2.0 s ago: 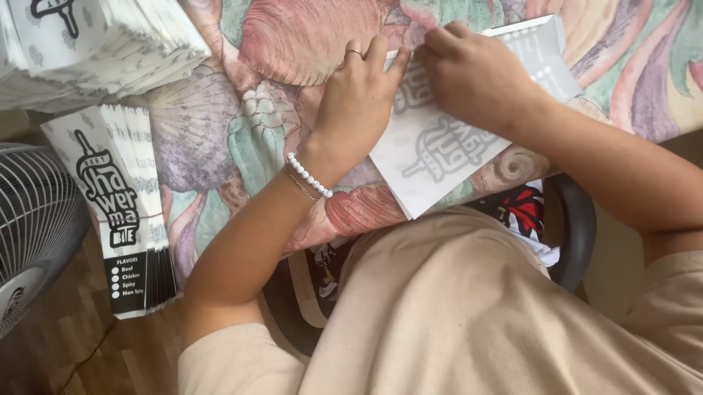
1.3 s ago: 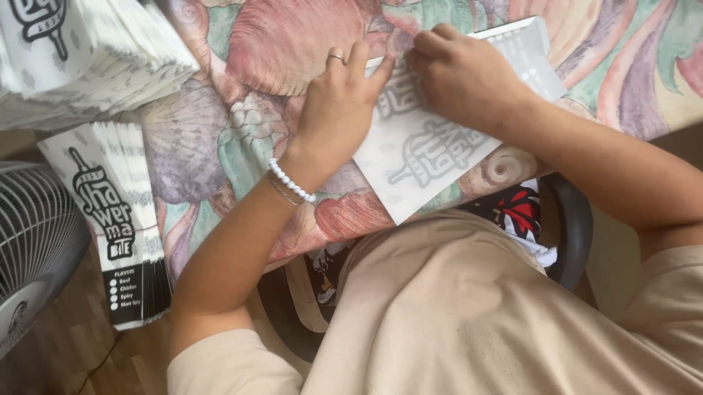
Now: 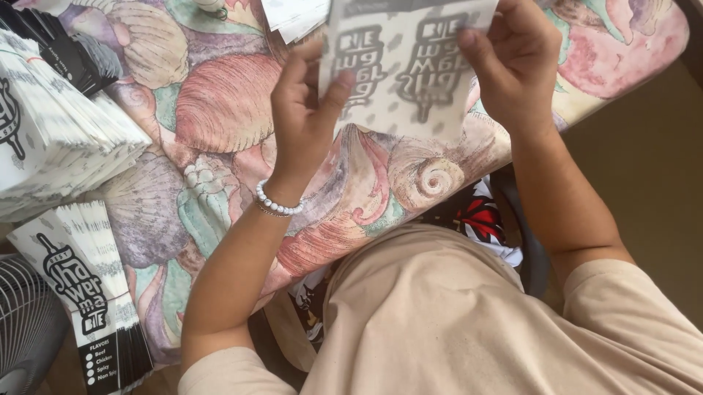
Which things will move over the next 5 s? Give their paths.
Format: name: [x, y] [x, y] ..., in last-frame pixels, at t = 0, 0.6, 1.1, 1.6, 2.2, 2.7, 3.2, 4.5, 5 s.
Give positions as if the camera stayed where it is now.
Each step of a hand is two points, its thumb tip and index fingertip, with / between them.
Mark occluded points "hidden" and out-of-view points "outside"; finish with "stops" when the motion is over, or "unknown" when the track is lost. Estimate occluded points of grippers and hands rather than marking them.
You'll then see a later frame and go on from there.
printed shawarma paper wrapper: [404, 49] [397, 39] [401, 58] [404, 74] [410, 74] [403, 88] [395, 86] [401, 82] [406, 82]
left hand: [349, 77]/[341, 59] [348, 91]/[354, 87] [315, 99]/[308, 48] [306, 85]/[310, 67] [334, 141]/[342, 133] [338, 144]/[343, 141] [337, 144]/[341, 144] [322, 146]/[338, 137] [319, 151]/[339, 136]
right hand: [463, 31]/[465, 8] [436, 33]/[450, 42] unknown

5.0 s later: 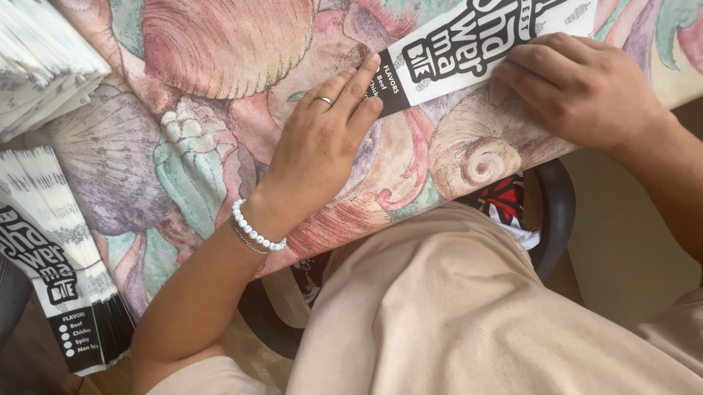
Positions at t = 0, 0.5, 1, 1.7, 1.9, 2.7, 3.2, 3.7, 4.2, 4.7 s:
printed shawarma paper wrapper: [478, 38] [473, 44] [476, 41] [470, 50] [477, 51] [469, 45] [471, 42] [483, 38] [483, 56] outside
left hand: [345, 119]/[375, 104] [349, 124]/[374, 107] [352, 120]/[376, 108] [361, 125]/[375, 116] [352, 133]/[408, 105] [351, 121]/[388, 93] [357, 116]/[389, 91] [394, 67]/[381, 48] [397, 55]/[386, 64] outside
right hand: [498, 78]/[501, 66] [530, 67]/[520, 60] [530, 39]/[523, 42] [521, 2]/[527, 10] outside [557, 61]/[544, 67] outside outside [454, 53]/[459, 39] outside

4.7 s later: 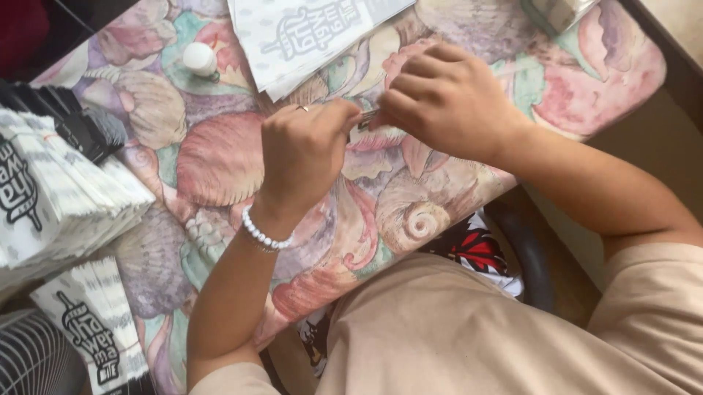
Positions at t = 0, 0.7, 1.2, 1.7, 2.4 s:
printed shawarma paper wrapper: [412, 108] [408, 88] [431, 93] hidden hidden
printed shawarma paper wrapper: [311, 24] [311, 24] [311, 24] [311, 24] [292, 41]
left hand: [358, 108]/[356, 118] [323, 99]/[322, 104] [332, 108]/[317, 119] [304, 85]/[273, 41] [271, 73]/[265, 65]
right hand: [361, 121]/[398, 106] [412, 93]/[404, 89] [393, 87]/[404, 93] outside [315, 57]/[323, 50]

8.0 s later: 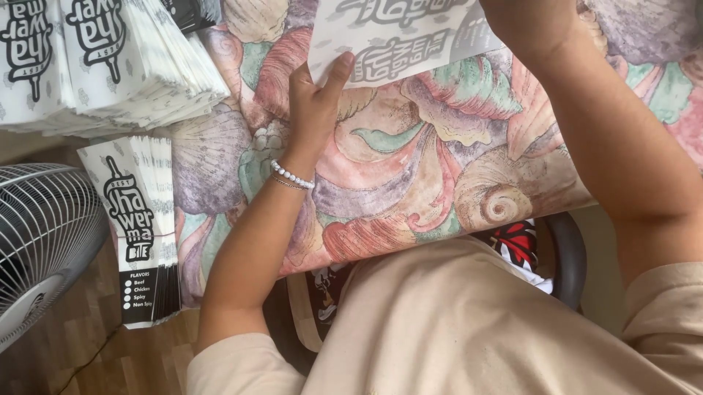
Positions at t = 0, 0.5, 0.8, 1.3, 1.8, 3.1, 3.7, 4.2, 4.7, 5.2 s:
printed shawarma paper wrapper: [406, 27] [461, 138] [440, 155] [442, 156] [440, 159] [448, 157] [448, 160] [451, 158] [452, 160] [446, 158]
left hand: [350, 61]/[354, 52] [353, 159]/[363, 130] [366, 96]/[367, 70] [365, 98]/[364, 98] [363, 97]/[362, 103] [364, 133]/[383, 101] [368, 125]/[409, 95] [376, 129]/[415, 99] [378, 132]/[411, 97] [368, 119]/[398, 96]

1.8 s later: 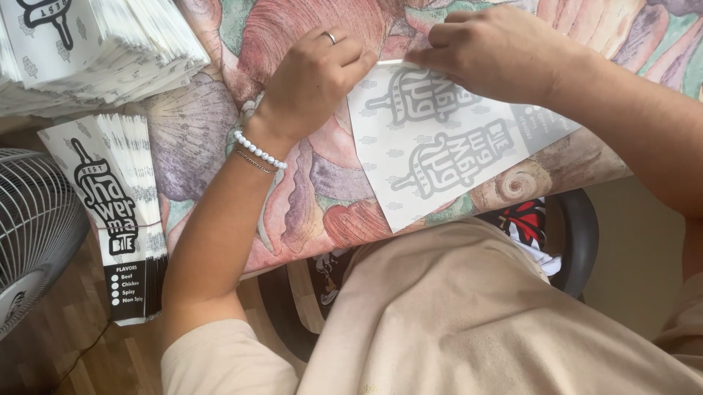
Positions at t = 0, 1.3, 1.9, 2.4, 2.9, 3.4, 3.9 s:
left hand: [365, 59]/[364, 65] [367, 101]/[388, 63] [371, 93]/[418, 55] [380, 96]/[425, 59] [383, 99]/[420, 57] [371, 85]/[406, 56] [383, 93]/[420, 57]
right hand: [443, 61]/[413, 60] [542, 36]/[486, 46] [560, 51]/[483, 53] [555, 52]/[482, 55] [602, 83]/[616, 74] [518, 69]/[513, 74] [443, 81]/[439, 73]

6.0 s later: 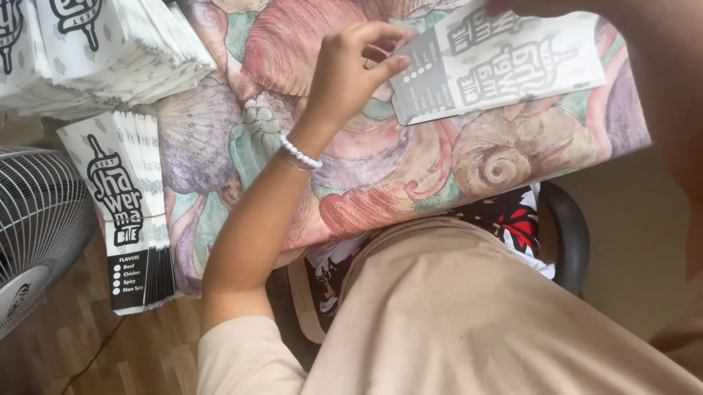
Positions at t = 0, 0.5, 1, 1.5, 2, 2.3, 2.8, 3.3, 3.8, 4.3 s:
printed shawarma paper wrapper: [500, 57] [488, 56] [515, 68] [508, 68] stops
left hand: [408, 59]/[404, 37] [395, 54]/[400, 51] [416, 120]/[422, 114] [410, 114]/[418, 111] [408, 118]/[416, 116] [406, 115]/[414, 116] [399, 118]/[415, 117] [402, 116]/[424, 111] [420, 113]/[424, 118] [419, 114]/[422, 120]

